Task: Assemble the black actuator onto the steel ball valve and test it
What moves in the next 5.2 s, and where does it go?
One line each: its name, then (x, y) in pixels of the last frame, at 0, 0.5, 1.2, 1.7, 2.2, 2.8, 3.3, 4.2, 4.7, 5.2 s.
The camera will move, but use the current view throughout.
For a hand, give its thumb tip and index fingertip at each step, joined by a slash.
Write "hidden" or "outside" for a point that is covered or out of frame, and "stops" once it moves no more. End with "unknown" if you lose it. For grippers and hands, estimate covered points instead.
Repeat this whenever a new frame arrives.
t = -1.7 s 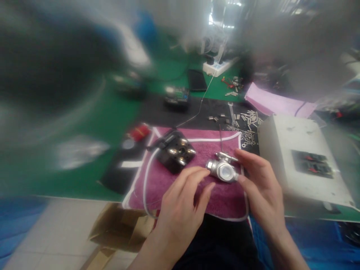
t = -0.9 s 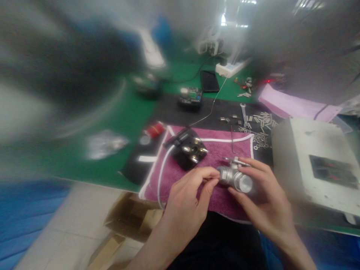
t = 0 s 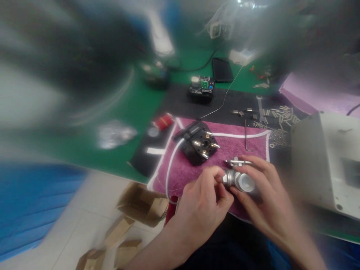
steel ball valve: (240, 178) (243, 178) (239, 179) (238, 178) (253, 180) (250, 181) (247, 181) (250, 180) (238, 175) (239, 177)
translucent round plastic cap: hidden (209, 172) (140, 145) (152, 144) stops
translucent round plastic cap: (246, 181) (254, 182) (246, 182) (242, 180) (248, 181) (242, 184) (240, 184) (247, 184) (231, 150) (155, 143)
left hand: (218, 187)/(222, 176) (206, 180)/(212, 170) (134, 150)/(141, 141) (186, 182)/(193, 172) (231, 186)/(244, 191) (238, 186)/(257, 181) (231, 182)/(251, 178) (248, 181)/(250, 181) (222, 149)/(225, 150) (154, 142)/(154, 140)
right hand: (239, 187)/(237, 169) (241, 187)/(242, 169) (242, 193)/(246, 174) (235, 188)/(243, 170) (237, 187)/(244, 168) (237, 186)/(244, 166) (236, 187)/(243, 167) (237, 184)/(242, 169) stops

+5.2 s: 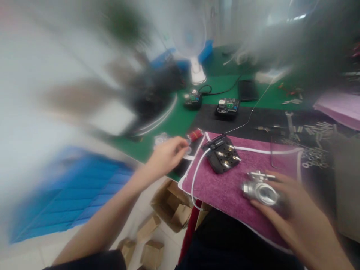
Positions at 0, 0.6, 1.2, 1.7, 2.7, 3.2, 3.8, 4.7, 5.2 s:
steel ball valve: (262, 191) (262, 190) (268, 192) (276, 186) (282, 184) (279, 181) (282, 184) hidden hidden
translucent round plastic cap: (188, 150) (195, 147) stops
translucent round plastic cap: hidden hidden (252, 181) (275, 190) hidden hidden hidden hidden hidden
left hand: (188, 149)/(188, 148) (186, 145)/(186, 145) (246, 192)/(253, 186) (260, 205)/(281, 197) (280, 219)/(299, 207) (273, 211)/(289, 202) (279, 208)/(292, 200) outside outside
right hand: (258, 201)/(264, 185) (259, 201)/(265, 184) (256, 198)/(279, 180) (270, 196)/(287, 177) (297, 195)/(292, 179) (296, 193)/(291, 182) (296, 190)/(293, 180) unknown

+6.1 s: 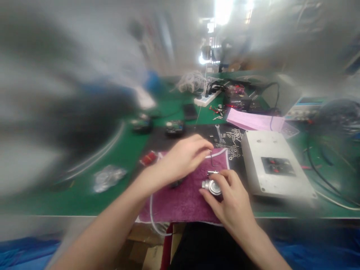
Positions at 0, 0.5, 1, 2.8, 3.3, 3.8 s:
steel ball valve: (213, 185) (222, 202) (230, 202) hidden hidden (233, 198)
left hand: (207, 151)/(212, 148) (209, 187)/(216, 186) (220, 200)/(230, 197) unknown
right hand: (206, 191)/(211, 179) (224, 218)/(222, 205) (231, 214)/(233, 202) unknown

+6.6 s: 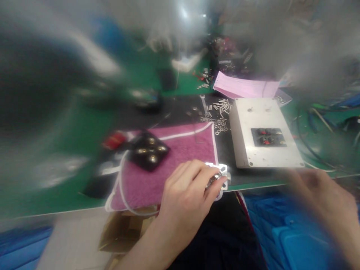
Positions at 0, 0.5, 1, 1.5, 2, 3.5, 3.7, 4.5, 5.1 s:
steel ball valve: (219, 180) (220, 174) (218, 176) (215, 173) (214, 173) (212, 175) (212, 176) (210, 176) (212, 180)
small square metal stem adapter: (224, 177) (219, 173) (219, 174) (218, 173) (218, 173) (217, 174) (217, 174) (215, 176) (212, 177)
steel open-end wrench: hidden hidden (264, 197) (253, 192) (247, 191) (248, 193) (245, 190) (231, 182) (273, 207)
left hand: (221, 179)/(219, 174) (220, 175)/(216, 178) (220, 177)/(219, 173) (219, 175)/(219, 169) (217, 176)/(218, 168) (215, 182)/(213, 171) (215, 182)/(213, 172) (215, 182)/(213, 172) (216, 189)/(204, 174)

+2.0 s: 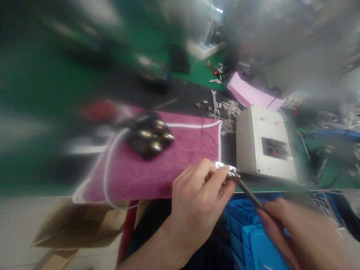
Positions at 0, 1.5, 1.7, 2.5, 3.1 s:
steel open-end wrench: (251, 196) (253, 197) (250, 195) (240, 185) (285, 215)
left hand: (229, 177)/(232, 169) (226, 183)/(230, 172) (225, 183)/(229, 172) (227, 183)/(229, 173) (224, 191)/(218, 173)
right hand: (261, 217)/(264, 223) (277, 223)/(280, 231) unknown

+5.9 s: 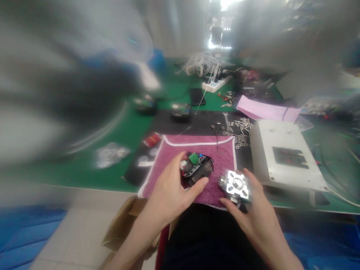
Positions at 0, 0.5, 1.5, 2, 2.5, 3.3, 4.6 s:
steel ball valve: (236, 187) (235, 187) (209, 183) (209, 183) (214, 183) (220, 183) (229, 185)
black actuator with white cable: (196, 169) (194, 166) (256, 160) (230, 165) (218, 168) (213, 167) (219, 166)
left hand: (202, 178)/(185, 152) (199, 171)/(190, 150) (232, 181)/(316, 74) (202, 110)/(201, 114) (215, 182)/(210, 135) (212, 186)/(209, 151) (217, 104)/(212, 96)
right hand: (227, 196)/(246, 169) (225, 195)/(242, 169) (310, 212)/(234, 129) (225, 202)/(242, 134) (219, 198)/(227, 145) (213, 197)/(219, 173) (246, 205)/(254, 174)

